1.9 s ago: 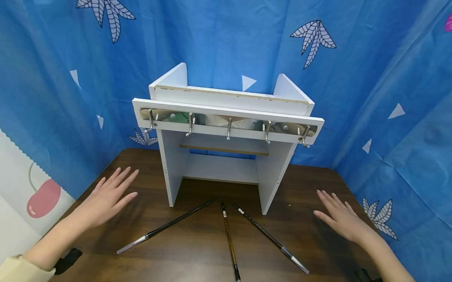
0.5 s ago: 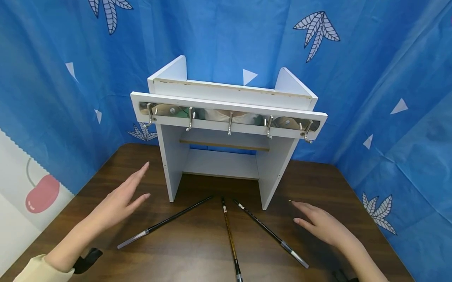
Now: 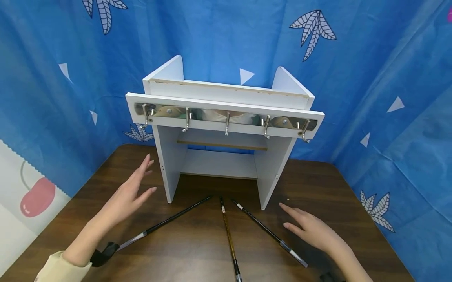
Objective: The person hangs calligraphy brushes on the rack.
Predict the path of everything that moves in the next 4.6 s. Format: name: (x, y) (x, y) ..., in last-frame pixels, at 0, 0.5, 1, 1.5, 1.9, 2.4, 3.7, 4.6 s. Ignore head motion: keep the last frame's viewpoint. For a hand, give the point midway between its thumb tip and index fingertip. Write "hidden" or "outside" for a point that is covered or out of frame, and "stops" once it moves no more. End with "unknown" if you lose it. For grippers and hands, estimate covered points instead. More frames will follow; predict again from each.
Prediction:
left hand: (149, 175) (153, 174) (156, 173) stops
right hand: (282, 217) (277, 218) (274, 225) (273, 226) (268, 228) (268, 231) (266, 236) (266, 238)

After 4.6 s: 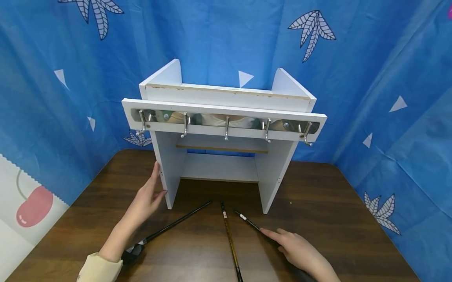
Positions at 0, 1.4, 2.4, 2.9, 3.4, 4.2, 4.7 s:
black calligraphy brush with white label: (270, 237) (264, 235) (266, 228) (272, 222) (276, 221) (278, 216) (279, 215)
right hand: (270, 244) (264, 241) (268, 233) (276, 229) (279, 229) (283, 226) (283, 222)

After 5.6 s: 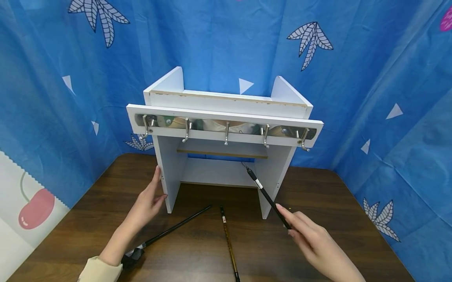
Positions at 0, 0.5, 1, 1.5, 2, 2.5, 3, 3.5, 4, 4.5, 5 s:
black calligraphy brush with white label: (278, 214) (280, 210) (284, 209) (287, 209) (286, 208) (284, 208) (282, 208) (280, 208) (277, 206) (275, 206) (272, 202)
right hand: (285, 222) (286, 221) (288, 218) (293, 217) (293, 217) (288, 217) (286, 215) (284, 215) (280, 213) (278, 212) (275, 209)

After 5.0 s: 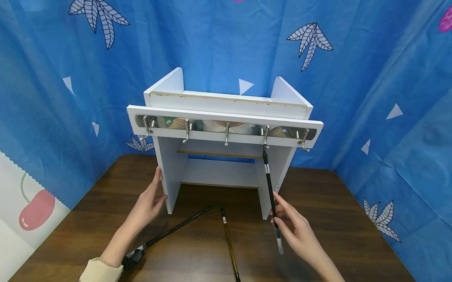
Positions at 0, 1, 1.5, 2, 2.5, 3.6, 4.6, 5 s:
black calligraphy brush with white label: (273, 202) (266, 198) (263, 196) (259, 195) (257, 193) (254, 189) stops
right hand: (276, 210) (268, 207) (264, 206) (259, 204) (254, 203) (256, 206) (259, 210) (271, 213)

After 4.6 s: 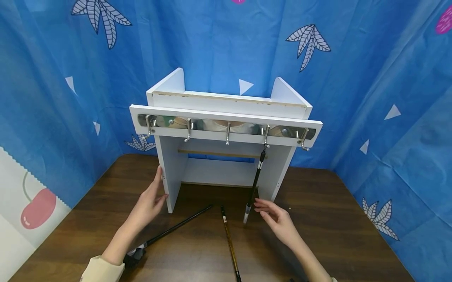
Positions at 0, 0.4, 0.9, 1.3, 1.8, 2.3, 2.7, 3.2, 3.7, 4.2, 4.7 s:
left hand: (161, 183) (161, 184) (161, 185) (161, 184) (171, 185) (217, 222) (231, 235) (232, 237) (229, 236) (234, 239) (235, 237)
right hand: (259, 208) (270, 211) (285, 191) (292, 176) (285, 171) stops

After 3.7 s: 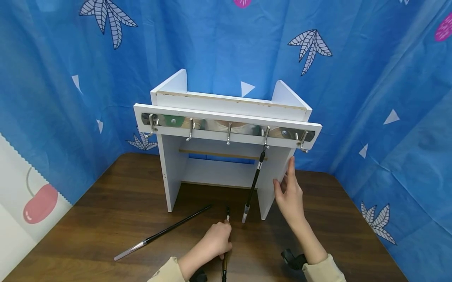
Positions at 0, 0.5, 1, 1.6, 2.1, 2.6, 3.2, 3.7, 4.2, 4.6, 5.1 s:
brown calligraphy brush: (226, 249) (229, 250) (229, 248) (222, 237) (221, 232) (220, 228) (219, 226) (222, 223) (225, 222) (225, 222) (222, 218)
left hand: (228, 236) (233, 239) (234, 236) (227, 219) (225, 215) (223, 211) (223, 207) (225, 208) (227, 211) (227, 210) (223, 206)

